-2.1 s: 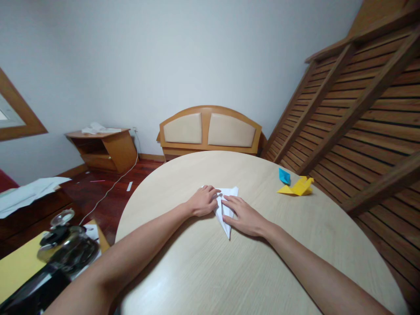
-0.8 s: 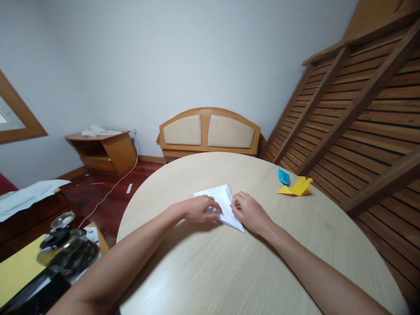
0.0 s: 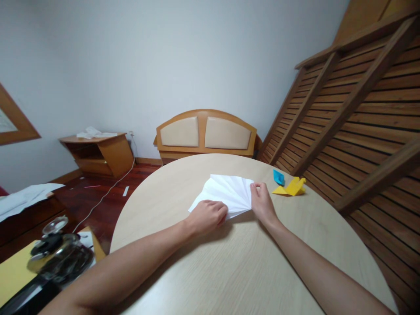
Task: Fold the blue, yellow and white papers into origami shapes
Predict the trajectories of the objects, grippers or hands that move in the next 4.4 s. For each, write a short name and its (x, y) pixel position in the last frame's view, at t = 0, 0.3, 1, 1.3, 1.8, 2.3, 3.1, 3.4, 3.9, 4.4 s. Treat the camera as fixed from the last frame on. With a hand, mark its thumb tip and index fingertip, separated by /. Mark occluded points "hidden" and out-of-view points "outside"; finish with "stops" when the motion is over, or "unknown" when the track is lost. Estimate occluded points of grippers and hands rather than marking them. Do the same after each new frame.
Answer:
white paper: (224, 193) (222, 196) (209, 200) (208, 204) (220, 211) (223, 214) (221, 214) (221, 212) (181, 187) (179, 180)
yellow paper: (291, 188) (291, 188) (291, 188) (291, 188) (291, 188) (291, 188) (291, 188) (291, 188) (291, 188) (256, 187)
left hand: (224, 215)/(224, 216) (240, 233)/(238, 232) (220, 208)/(221, 196) (226, 215)/(220, 200) (232, 220)/(226, 204) (233, 222)/(222, 201) (232, 220)/(221, 199) (229, 217)/(220, 197) (183, 177)/(176, 174) (197, 180)/(195, 175)
right hand: (251, 183)/(253, 187) (253, 181)/(253, 186) (225, 211)/(226, 196) (231, 211)/(228, 199) (235, 194)/(234, 195) (242, 197)/(237, 192) (226, 205)/(228, 193) (233, 205)/(236, 193) (286, 201)/(282, 197) (258, 185)/(255, 184)

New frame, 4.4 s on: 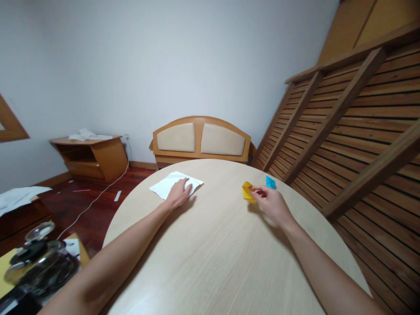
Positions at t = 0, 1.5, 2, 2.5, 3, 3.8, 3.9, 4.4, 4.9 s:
yellow paper: (249, 192) (225, 206) (224, 198) (221, 203) (222, 202) (223, 202) (222, 203) (226, 210) (233, 210)
left hand: (192, 185)/(190, 180) (220, 208)/(218, 211) (215, 196)/(209, 193) (218, 197)/(213, 196) (219, 199)/(216, 197) (217, 195)/(214, 198) stops
right hand: (251, 190)/(248, 189) (227, 200)/(228, 193) (233, 202)/(235, 196) (227, 207)/(217, 199) (225, 208)/(221, 206) (224, 208)/(221, 198) (224, 208)/(222, 198) (231, 203)/(224, 200) (241, 196)/(238, 194)

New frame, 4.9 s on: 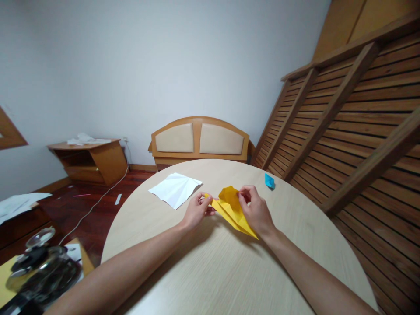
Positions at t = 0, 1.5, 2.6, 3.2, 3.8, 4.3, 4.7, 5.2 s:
yellow paper: (231, 209) (233, 198) (221, 201) (222, 202) (222, 206) (223, 200) (223, 209) (219, 194)
left hand: (215, 195)/(212, 199) (223, 205)/(220, 199) (219, 200)/(222, 199) (218, 203)/(218, 206) (220, 200)/(217, 203) (218, 199)/(219, 199) stops
right hand: (239, 195)/(237, 193) (241, 187)/(240, 191) (229, 203)/(221, 198) (231, 206)/(226, 206) (230, 213)/(216, 196) (231, 203)/(223, 201) (222, 213)/(222, 209) (224, 208)/(223, 211)

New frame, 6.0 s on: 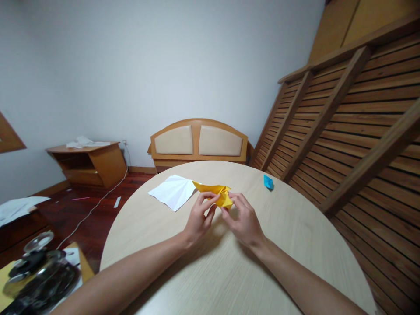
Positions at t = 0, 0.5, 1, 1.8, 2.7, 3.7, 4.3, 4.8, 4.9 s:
yellow paper: (218, 194) (227, 198) (226, 201) (224, 205) (191, 162) (173, 187) stops
blue paper: (268, 183) (268, 183) (268, 183) (268, 183) (268, 183) (242, 172) (219, 208) (217, 216) (216, 214)
left hand: (215, 206)/(223, 197) (207, 194)/(207, 190) unknown

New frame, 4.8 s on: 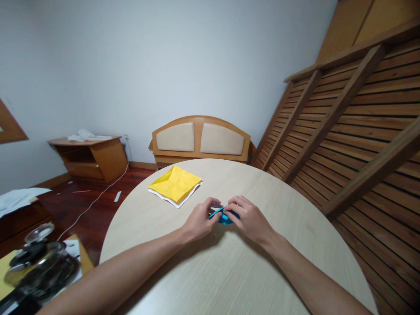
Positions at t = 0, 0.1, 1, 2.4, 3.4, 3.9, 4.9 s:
blue paper: (222, 216) (222, 214) (223, 214) (220, 200) (221, 208) (215, 211) (220, 210)
left hand: (221, 213)/(221, 206) (221, 210)/(220, 203) (221, 204)/(224, 207) (214, 198)/(213, 209) (219, 201)/(223, 205) (215, 196)/(213, 203) (220, 210)/(220, 197)
right hand: (225, 212)/(224, 213) (226, 211)/(224, 211) (225, 208)/(224, 209) (221, 214)/(221, 215) (225, 214)/(224, 214) (223, 220)/(216, 220) (225, 213)/(221, 213)

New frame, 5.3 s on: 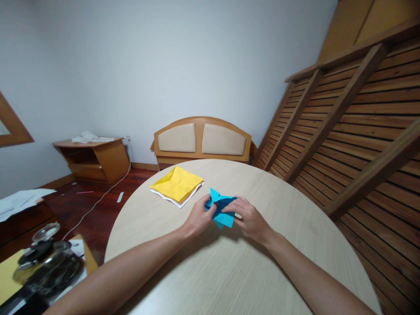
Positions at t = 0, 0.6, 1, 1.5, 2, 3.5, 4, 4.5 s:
blue paper: (222, 208) (221, 207) (227, 214) (224, 217) (222, 209) (229, 201) (225, 197) (228, 190)
left hand: (219, 202)/(220, 201) (218, 202)/(218, 200) (226, 211)/(226, 204) (219, 197)/(214, 207) (207, 188)/(210, 198) (215, 195)/(216, 200) (213, 192)/(212, 200) (216, 197)/(217, 202)
right hand: (227, 214)/(222, 212) (233, 212)/(229, 210) (231, 211)/(226, 207) (231, 215)/(224, 212) (235, 209)/(229, 203) (243, 194)/(249, 183) (219, 218)/(218, 211) (222, 210)/(221, 206)

